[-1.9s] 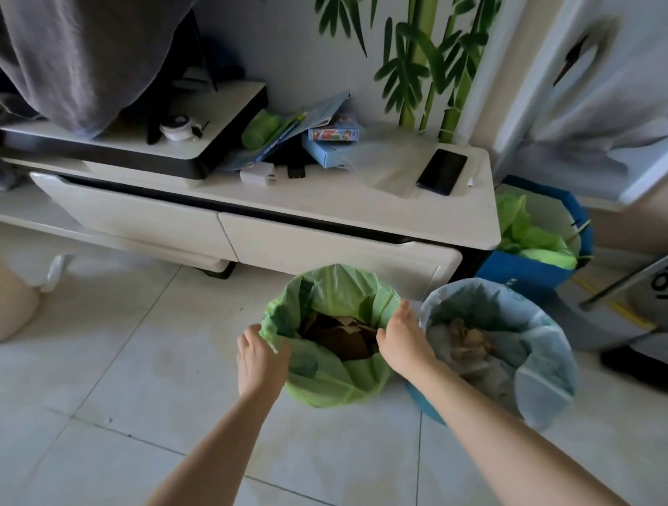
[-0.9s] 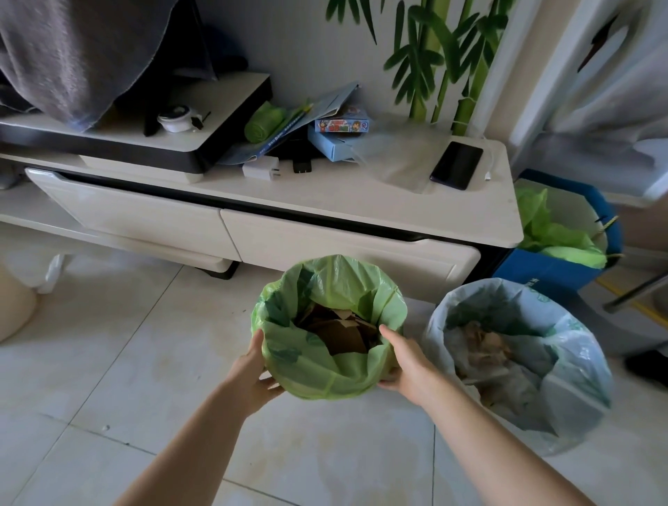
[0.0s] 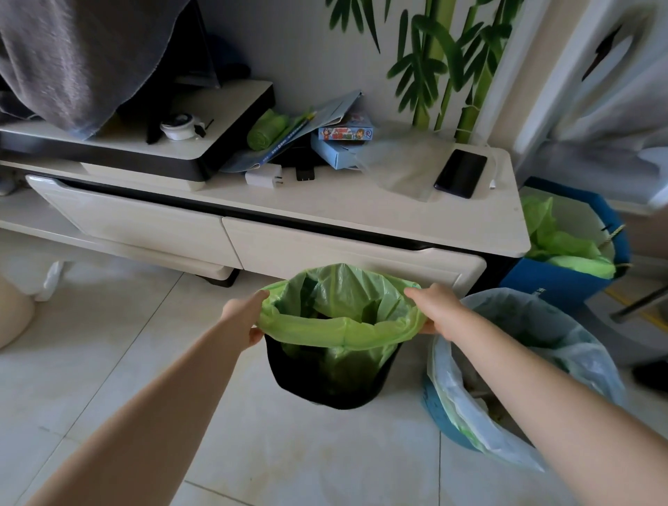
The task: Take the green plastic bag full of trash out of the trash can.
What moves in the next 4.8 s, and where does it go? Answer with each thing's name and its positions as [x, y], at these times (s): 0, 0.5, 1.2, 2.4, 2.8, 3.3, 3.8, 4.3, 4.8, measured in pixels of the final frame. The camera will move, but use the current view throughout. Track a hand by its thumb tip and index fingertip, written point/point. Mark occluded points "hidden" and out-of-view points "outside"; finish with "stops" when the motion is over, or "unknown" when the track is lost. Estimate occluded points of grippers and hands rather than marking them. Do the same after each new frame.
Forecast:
green plastic trash bag with lime print: [340, 321] [339, 313] [337, 286] outside outside outside outside outside outside
left hand: [269, 293]/[264, 309] [262, 274]/[264, 274] [215, 238]/[222, 234] outside outside outside outside [193, 486]/[196, 487] [255, 432]/[250, 438]
right hand: [403, 290]/[409, 304] [422, 267]/[417, 277] [469, 241]/[460, 240] [613, 204]/[610, 168] [442, 395]/[437, 381] [387, 444]/[372, 432] [430, 444]/[398, 435] [457, 420]/[429, 411] [508, 427]/[494, 405]

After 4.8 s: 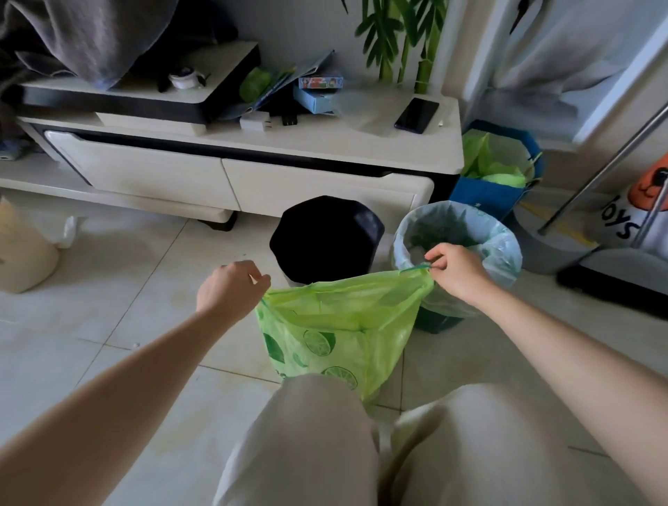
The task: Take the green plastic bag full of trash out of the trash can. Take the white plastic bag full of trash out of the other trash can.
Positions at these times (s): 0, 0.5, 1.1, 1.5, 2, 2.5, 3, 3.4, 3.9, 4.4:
green plastic trash bag with lime print: [342, 329] [358, 324] stops
white plastic trash bag with green drawstring: [459, 242] [459, 242] [458, 255] [458, 246] [466, 237] [472, 241] [476, 235] [490, 212] [572, 151] outside
left hand: [264, 277]/[260, 284] [378, 242]/[375, 251] [396, 240]/[398, 260] [405, 238]/[402, 239] [417, 209]/[411, 209] [381, 203]/[376, 203] [393, 207]/[392, 205] [427, 153]/[432, 154] [462, 28]/[476, 26] outside
right hand: [433, 269]/[426, 259] [506, 272]/[500, 278] [512, 268]/[494, 292] [503, 264]/[501, 268] [526, 231]/[522, 232] [573, 253]/[572, 248] [564, 235]/[556, 229] [587, 172]/[578, 165] outside outside

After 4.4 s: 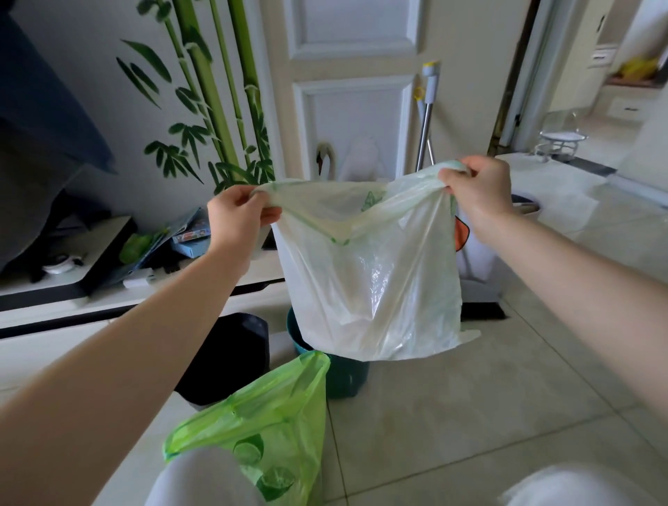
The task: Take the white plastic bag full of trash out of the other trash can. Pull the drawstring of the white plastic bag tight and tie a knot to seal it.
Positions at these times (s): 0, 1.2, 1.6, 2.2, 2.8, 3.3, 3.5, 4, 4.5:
white plastic trash bag with green drawstring: [367, 269] [387, 413] [383, 422] [384, 423] [385, 425] [395, 422] [396, 423] [391, 455] [395, 462]
left hand: [260, 197]/[266, 196] [290, 395]/[296, 395] [295, 402]/[283, 396] [362, 436]/[361, 444] [351, 433]/[353, 434] [354, 419]/[348, 405] [354, 385]/[353, 374] [355, 334]/[362, 323] [364, 333]/[370, 327]
right hand: [444, 173]/[444, 181] [460, 368]/[460, 368] [455, 395]/[452, 390] [409, 357]/[419, 373] [391, 370]/[390, 367] [405, 354]/[406, 355] [408, 339]/[412, 344] [408, 313]/[404, 321] [367, 352]/[369, 357]

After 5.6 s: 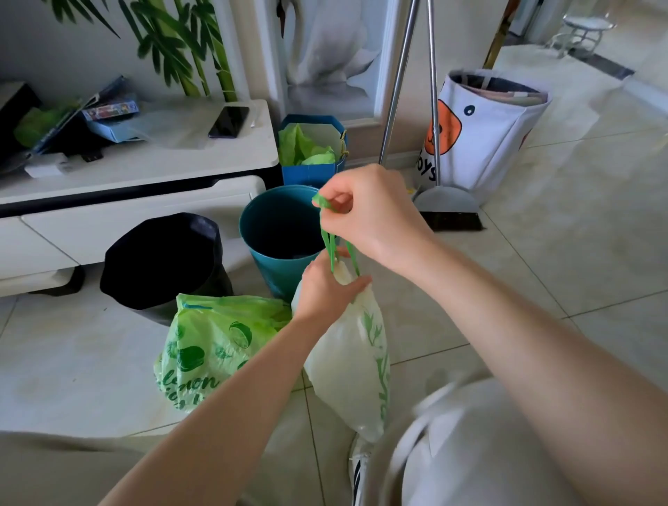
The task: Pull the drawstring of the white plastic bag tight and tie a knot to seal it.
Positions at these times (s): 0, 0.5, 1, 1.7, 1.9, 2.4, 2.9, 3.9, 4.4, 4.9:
white plastic trash bag with green drawstring: [350, 349] [352, 351] [350, 353] [362, 353] [363, 348] [360, 360] [358, 365] [347, 367] [343, 374] [346, 374]
left hand: [371, 275]/[352, 261] [338, 291]/[329, 306] [339, 293]/[336, 277] [349, 289]/[347, 287] [340, 282]/[337, 285] [350, 287]/[356, 290] [357, 290]/[359, 303] [335, 298]/[341, 300] [327, 308]/[331, 312] [318, 315]/[310, 307]
right hand: [327, 211]/[316, 202] [348, 187]/[341, 178] [341, 184]/[335, 175] [342, 186]/[337, 175] [366, 172]/[361, 163] [350, 179]/[344, 175] [356, 184]/[351, 178] [350, 290]/[344, 298] [323, 321]/[321, 310] [327, 318]/[328, 316]

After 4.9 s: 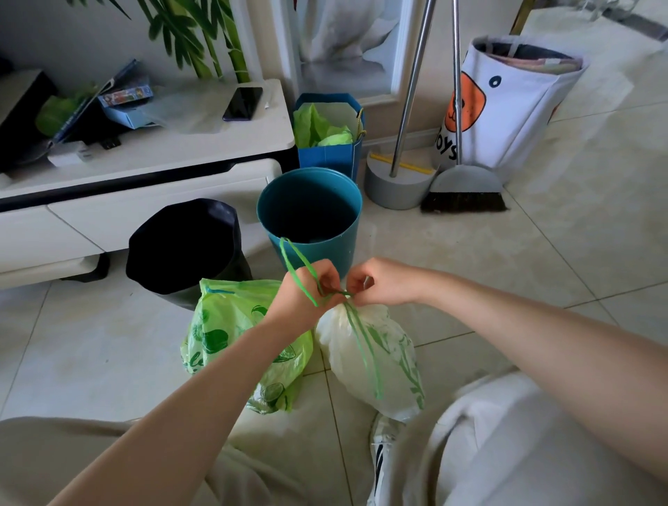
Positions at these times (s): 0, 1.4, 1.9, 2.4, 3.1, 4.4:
white plastic trash bag with green drawstring: [371, 357] [372, 355] [372, 358] [368, 355] [370, 354] [370, 335]
left hand: [341, 299]/[334, 290] [340, 300]/[338, 305] [339, 305]/[335, 302] [327, 302]/[324, 302] [320, 310]/[315, 327] [273, 263]/[272, 263]
right hand: [351, 302]/[352, 299] [348, 284]/[343, 285] [346, 299]/[342, 297] [375, 272]/[394, 273] [386, 241]/[404, 255] [344, 194]/[343, 201]

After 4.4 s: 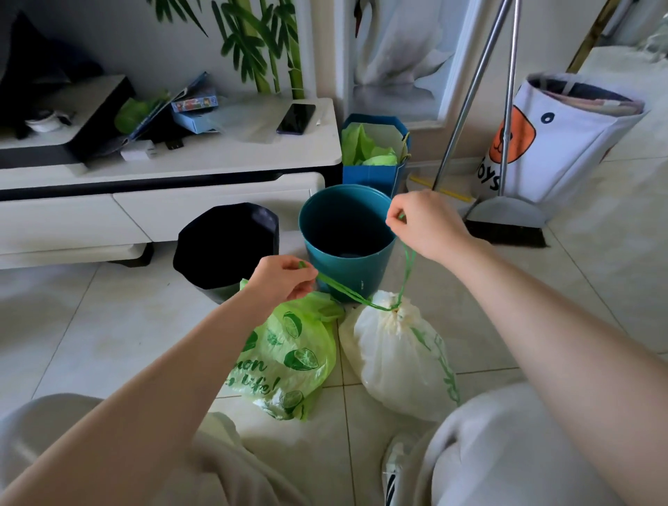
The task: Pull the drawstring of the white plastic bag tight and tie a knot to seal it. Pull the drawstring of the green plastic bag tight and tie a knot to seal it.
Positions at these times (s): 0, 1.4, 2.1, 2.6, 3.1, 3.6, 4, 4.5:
green plastic trash bag with lime print: [287, 357] [230, 326] [187, 333] [171, 366] [76, 402] [111, 396] [123, 384] [168, 379]
white plastic trash bag with green drawstring: [399, 357] [380, 351] stops
left hand: [315, 273]/[314, 274] [168, 337]/[163, 349] [144, 296]/[147, 299] [140, 315]/[142, 320] [130, 232]/[137, 239] [203, 248]/[220, 228] [238, 247]/[235, 236] [291, 280]/[284, 284]
right hand: [392, 216]/[390, 222] [292, 308]/[318, 289] [296, 299]/[295, 288] [289, 280]/[302, 297] [237, 206]/[235, 216] [223, 238]/[218, 242] [226, 244]/[223, 244] [204, 221]/[209, 233]

